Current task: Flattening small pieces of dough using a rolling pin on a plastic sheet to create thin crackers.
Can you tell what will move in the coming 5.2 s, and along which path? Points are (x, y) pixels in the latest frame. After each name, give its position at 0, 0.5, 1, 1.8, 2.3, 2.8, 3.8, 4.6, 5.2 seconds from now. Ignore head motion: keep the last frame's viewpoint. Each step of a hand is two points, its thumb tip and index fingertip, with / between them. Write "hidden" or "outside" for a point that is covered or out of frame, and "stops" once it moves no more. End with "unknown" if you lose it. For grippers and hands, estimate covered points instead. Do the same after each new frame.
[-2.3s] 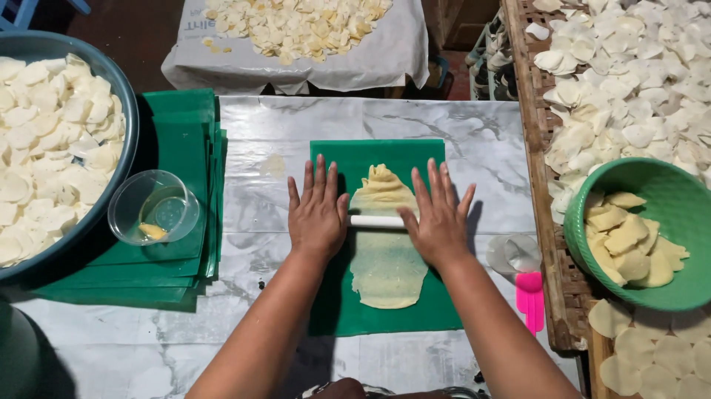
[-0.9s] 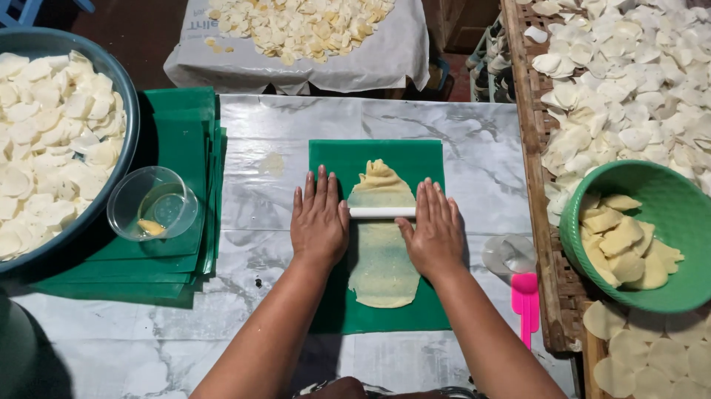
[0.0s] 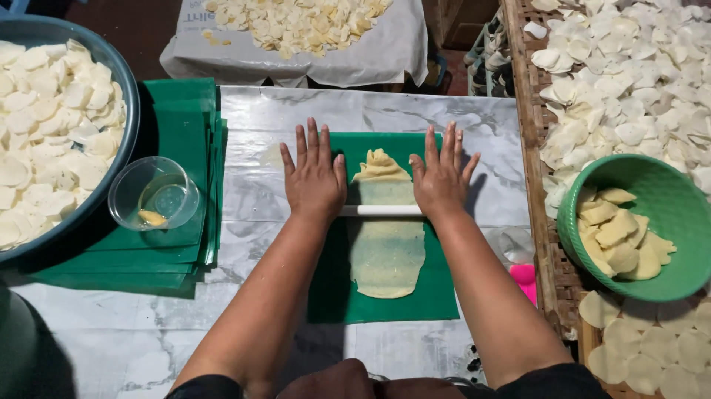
white rolling pin: (380, 211) (379, 234) (384, 237) (386, 242) (385, 252) (385, 274) (380, 298) (384, 210) (377, 191)
left hand: (343, 157)/(325, 128) (342, 225)/(333, 191) (350, 194)/(333, 163) (349, 218)/(338, 184) (351, 249)/(342, 213) (351, 255)/(341, 217) (344, 301)/(332, 265) (350, 168)/(336, 140) (346, 172)/(331, 145)
right hand: (411, 156)/(431, 128) (408, 223)/(424, 191) (410, 193)/(426, 164) (414, 215)/(424, 182) (414, 239)/(427, 206) (412, 252)/(425, 220) (412, 303)/(415, 269) (402, 159)/(418, 130) (399, 173)/(420, 145)

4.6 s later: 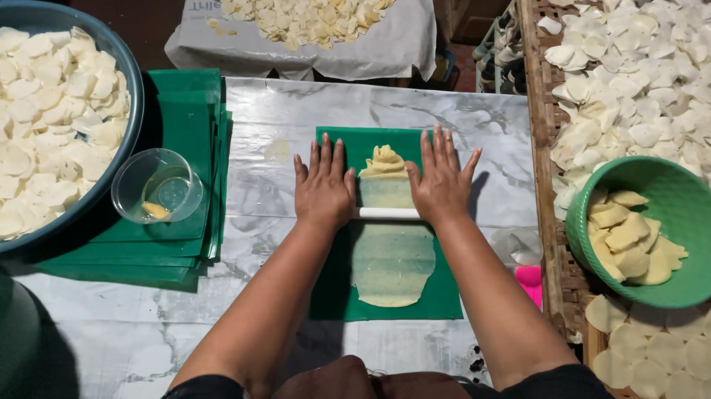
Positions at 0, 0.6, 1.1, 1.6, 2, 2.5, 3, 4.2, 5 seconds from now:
white rolling pin: (387, 213) (380, 194) (380, 183) (392, 164) (393, 165) (395, 166) (391, 171) (398, 160) (392, 166)
left hand: (354, 170)/(340, 142) (349, 174)/(335, 146) (352, 156)/(337, 126) (357, 148)/(350, 120) (359, 159)/(350, 129) (361, 155)/(350, 131) (356, 168)/(343, 139) (355, 141)/(343, 117) (357, 155)/(345, 126)
right hand: (406, 162)/(423, 133) (403, 177)/(425, 149) (398, 169)/(417, 136) (419, 174)/(422, 147) (412, 176)/(429, 142) (421, 179)/(420, 157) (408, 184)/(427, 151) (389, 175)/(396, 172) (426, 178)/(418, 161)

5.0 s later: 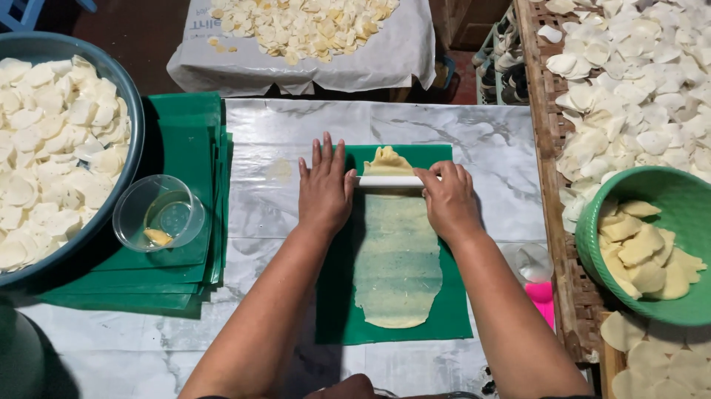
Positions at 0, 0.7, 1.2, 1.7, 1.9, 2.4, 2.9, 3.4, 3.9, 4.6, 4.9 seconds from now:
white rolling pin: (391, 181) (410, 158) (412, 154) (420, 149) (418, 149) (434, 149) (443, 145) (430, 144) (387, 178) (381, 196) (387, 172)
left hand: (354, 172)/(341, 141) (388, 201)/(376, 201) (384, 194)/(373, 197) (320, 183)/(318, 182) (299, 179)/(300, 179) (396, 171)/(385, 173) (319, 106)/(304, 108) (336, 158)/(344, 135) (348, 162)/(335, 141) (349, 190)/(330, 165) (349, 146)/(332, 122)
right hand: (426, 192)/(417, 174) (443, 195)/(449, 173) (443, 194)/(450, 172) (447, 193)/(453, 172) (446, 195)/(452, 173) (459, 199)/(467, 178) (462, 197)/(468, 177) (451, 194)/(457, 177) (408, 167)/(418, 143) (406, 192)/(427, 163) (406, 139)/(422, 110)

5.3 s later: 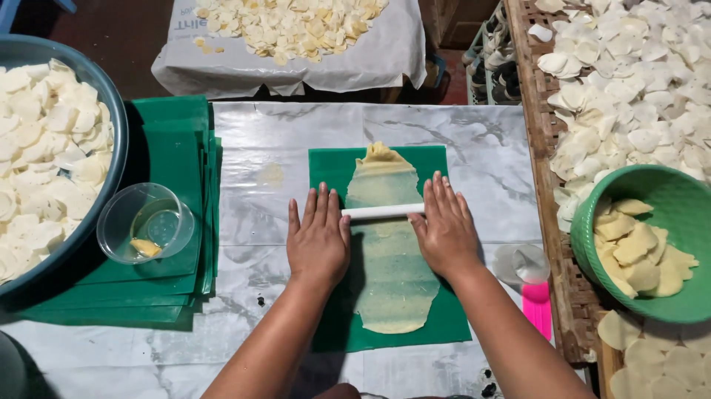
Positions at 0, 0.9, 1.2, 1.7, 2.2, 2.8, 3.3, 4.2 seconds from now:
white rolling pin: (383, 211) (389, 253) (386, 264) (389, 296) (390, 314) (391, 339) (384, 224) (384, 164)
left hand: (349, 218)/(334, 193) (344, 223)/(321, 191) (344, 234)/(329, 199) (339, 275)/(322, 236) (349, 297)/(337, 261) (335, 345)/(339, 332) (350, 222)/(330, 196) (348, 134)/(332, 113)
right hand: (408, 216)/(426, 183) (424, 218)/(441, 188) (418, 230)/(431, 196) (427, 265)/(442, 232) (423, 296)/(433, 262) (450, 344)/(435, 328) (405, 224)/(425, 190) (404, 138)/(420, 116)

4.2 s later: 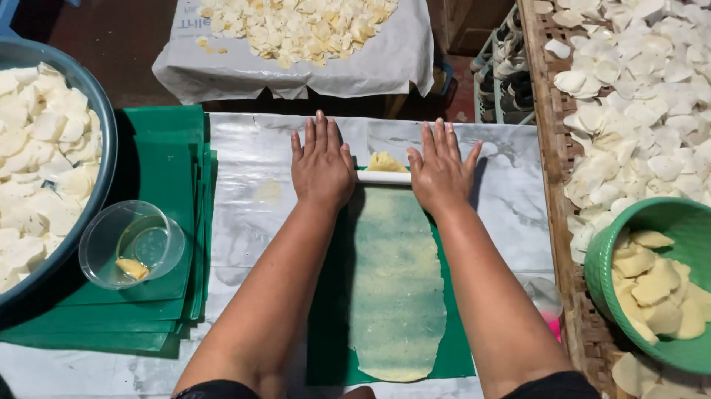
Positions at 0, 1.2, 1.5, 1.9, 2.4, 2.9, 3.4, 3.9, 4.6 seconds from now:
white rolling pin: (386, 177) (391, 166) (398, 169) (394, 170) (403, 168) (393, 169) (383, 159) (398, 168) (369, 219)
small lump of yellow dough: (386, 163) (386, 163) (388, 158) (425, 117) (354, 224) (344, 223) (344, 223) (341, 219) (337, 215)
left hand: (348, 145)/(331, 121) (347, 133)/(330, 103) (350, 138)/(334, 108) (347, 137)/(332, 107) (347, 133)/(332, 100) (343, 123)/(324, 96) (378, 216)/(358, 173) (350, 198)/(320, 168) (320, 191)/(302, 160)
right hand: (408, 151)/(425, 127) (402, 142)/(410, 107) (381, 167)/(384, 150) (441, 102)/(438, 89) (359, 228)/(367, 217) (417, 181)/(409, 164) (413, 179)/(409, 163) (428, 204)/(428, 186) (368, 212)/(387, 177)

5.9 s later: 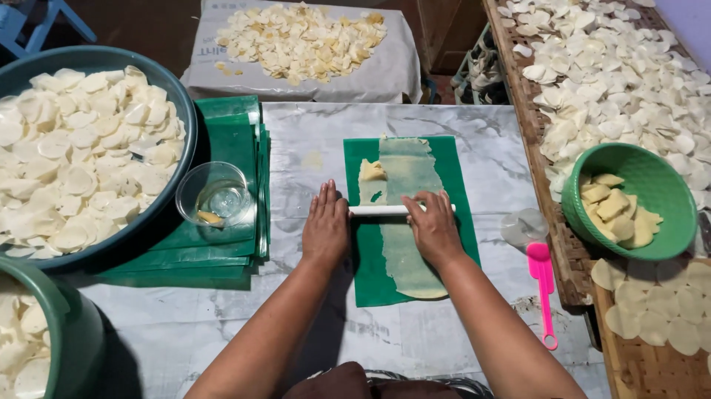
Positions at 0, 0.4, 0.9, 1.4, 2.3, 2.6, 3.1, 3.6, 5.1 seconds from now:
white rolling pin: (389, 209) (384, 204) (381, 206) (383, 212) (383, 174) (387, 180) (381, 178) (376, 168) (376, 201)
left hand: (352, 215)/(345, 203) (355, 186)/(341, 166) (351, 191)/(337, 169) (352, 205)/(338, 180) (347, 168)/(335, 147) (346, 168)/(335, 147) (347, 175)/(331, 152) (343, 151)/(327, 129) (341, 195)/(327, 169)
right hand: (408, 219)/(404, 201) (395, 191)/(405, 167) (393, 195)/(404, 171) (388, 218)/(397, 185) (399, 183)/(399, 160) (404, 189)/(399, 168) (388, 192)/(406, 158) (382, 155)/(397, 129) (394, 196)/(410, 170)

